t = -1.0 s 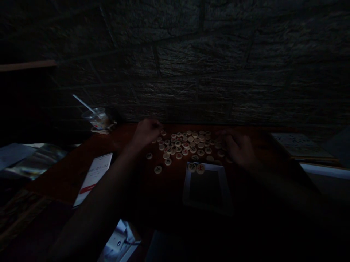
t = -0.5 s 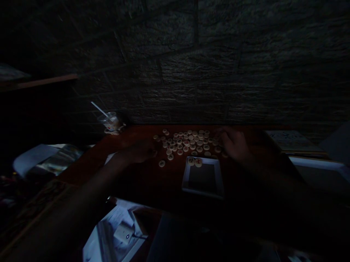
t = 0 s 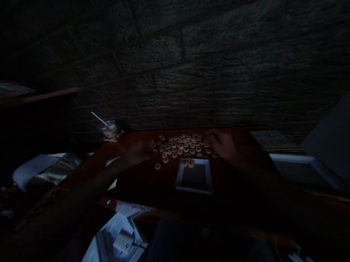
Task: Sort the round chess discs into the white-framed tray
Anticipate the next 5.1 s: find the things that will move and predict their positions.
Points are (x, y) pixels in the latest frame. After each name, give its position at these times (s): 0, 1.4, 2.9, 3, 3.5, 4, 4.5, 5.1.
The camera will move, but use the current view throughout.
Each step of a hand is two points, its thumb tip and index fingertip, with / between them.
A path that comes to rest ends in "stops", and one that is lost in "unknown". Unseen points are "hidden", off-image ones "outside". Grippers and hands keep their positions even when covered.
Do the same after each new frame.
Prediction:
round wooden chess disc: (155, 151) (195, 144) (195, 143) (196, 143) (194, 142) (195, 143) stops
left hand: (158, 153)/(156, 152) (196, 144)/(199, 141) (193, 143)/(197, 139) (194, 143)/(197, 138) (196, 147)/(198, 138) (194, 144)/(197, 137) (193, 142)/(195, 139) (195, 143)/(196, 142)
right hand: (210, 134)/(204, 135) (192, 143)/(195, 145) (191, 146)/(194, 145) (191, 146)/(193, 145) (192, 143)/(193, 145) (190, 147)/(194, 145) (192, 142)/(193, 144) (192, 143)/(194, 148)

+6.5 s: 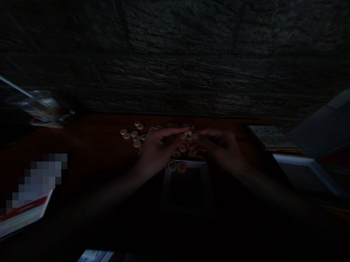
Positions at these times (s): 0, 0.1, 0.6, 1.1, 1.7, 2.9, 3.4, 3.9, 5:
round wooden chess disc: (188, 135) (188, 135) (189, 136) (192, 139) (190, 139) (188, 137) (188, 137) (191, 138) (193, 166)
left hand: (188, 136)/(190, 129) (190, 136)/(190, 130) (190, 136)/(191, 129) (191, 140)/(196, 134) (189, 138)/(194, 133) (189, 135)/(190, 130) (191, 135)/(191, 134) (191, 137)/(192, 133) (186, 142)/(189, 151)
right hand: (193, 136)/(189, 139) (192, 136)/(190, 138) (187, 145)/(188, 135) (188, 142)/(192, 141) (188, 144)/(189, 140) (189, 145)/(188, 136) (189, 145)/(187, 134) (187, 148)/(185, 136) (198, 169)/(189, 175)

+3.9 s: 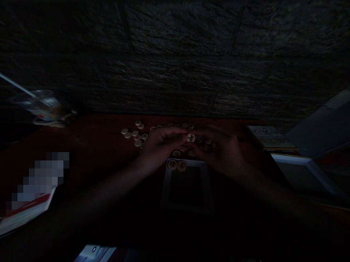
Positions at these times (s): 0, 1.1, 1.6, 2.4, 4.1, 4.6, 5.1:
round wooden chess disc: (191, 138) (192, 166) stops
left hand: (191, 136)/(192, 133) (186, 142)/(189, 151) (183, 136)/(187, 144) (143, 111)/(148, 110) (137, 133)/(140, 135) (125, 133)/(123, 131) (126, 136)/(120, 140)
right hand: (188, 147)/(185, 135) (198, 168)/(189, 173) (200, 164)/(192, 169) (201, 142)/(197, 145) (204, 136)/(200, 137) stops

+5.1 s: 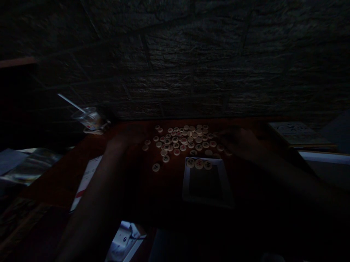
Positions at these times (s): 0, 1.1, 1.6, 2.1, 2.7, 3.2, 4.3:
left hand: (148, 139)/(144, 142) (151, 143)/(153, 138) (163, 147)/(163, 146) (162, 146)/(161, 146) (166, 154)/(167, 147) (176, 151)/(172, 151) (169, 148)/(174, 149)
right hand: (220, 136)/(216, 137) (219, 136)/(215, 137) (218, 136)/(214, 137) (219, 136)/(215, 137) (218, 139)/(212, 137) (217, 140)/(210, 139) (208, 147)/(206, 153)

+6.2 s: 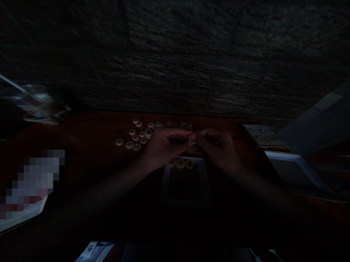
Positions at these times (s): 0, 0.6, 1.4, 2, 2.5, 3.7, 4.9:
left hand: (196, 144)/(197, 136) (196, 141)/(197, 132) (192, 134)/(195, 129) (199, 142)/(198, 132) (192, 132)/(193, 127) (196, 140)/(195, 128) (199, 139)/(197, 133)
right hand: (191, 136)/(191, 141) (191, 138)/(191, 138) (190, 142)/(191, 136) (193, 136)/(192, 139) (194, 138)/(193, 129) (196, 138)/(190, 130) (192, 138)/(192, 139)

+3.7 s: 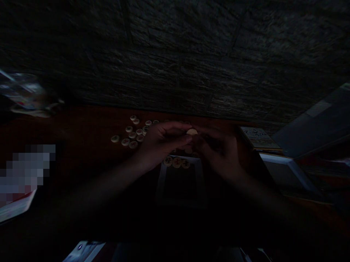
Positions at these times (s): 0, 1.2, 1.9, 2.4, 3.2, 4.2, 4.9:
round wooden chess disc: (192, 133) (193, 136) (188, 134) (190, 137) (191, 149) (189, 151) (189, 143)
left hand: (195, 140)/(194, 128) (198, 139)/(195, 133) (191, 130)/(192, 131) (191, 133)/(193, 131) (177, 127)/(181, 129) (176, 129)/(181, 130) (160, 121)/(160, 127)
right hand: (194, 138)/(188, 129) (190, 137)/(190, 138) (193, 142)/(187, 131) (190, 143)/(188, 134) (191, 160)/(190, 154) (191, 155)/(193, 156) (201, 134)/(196, 134)

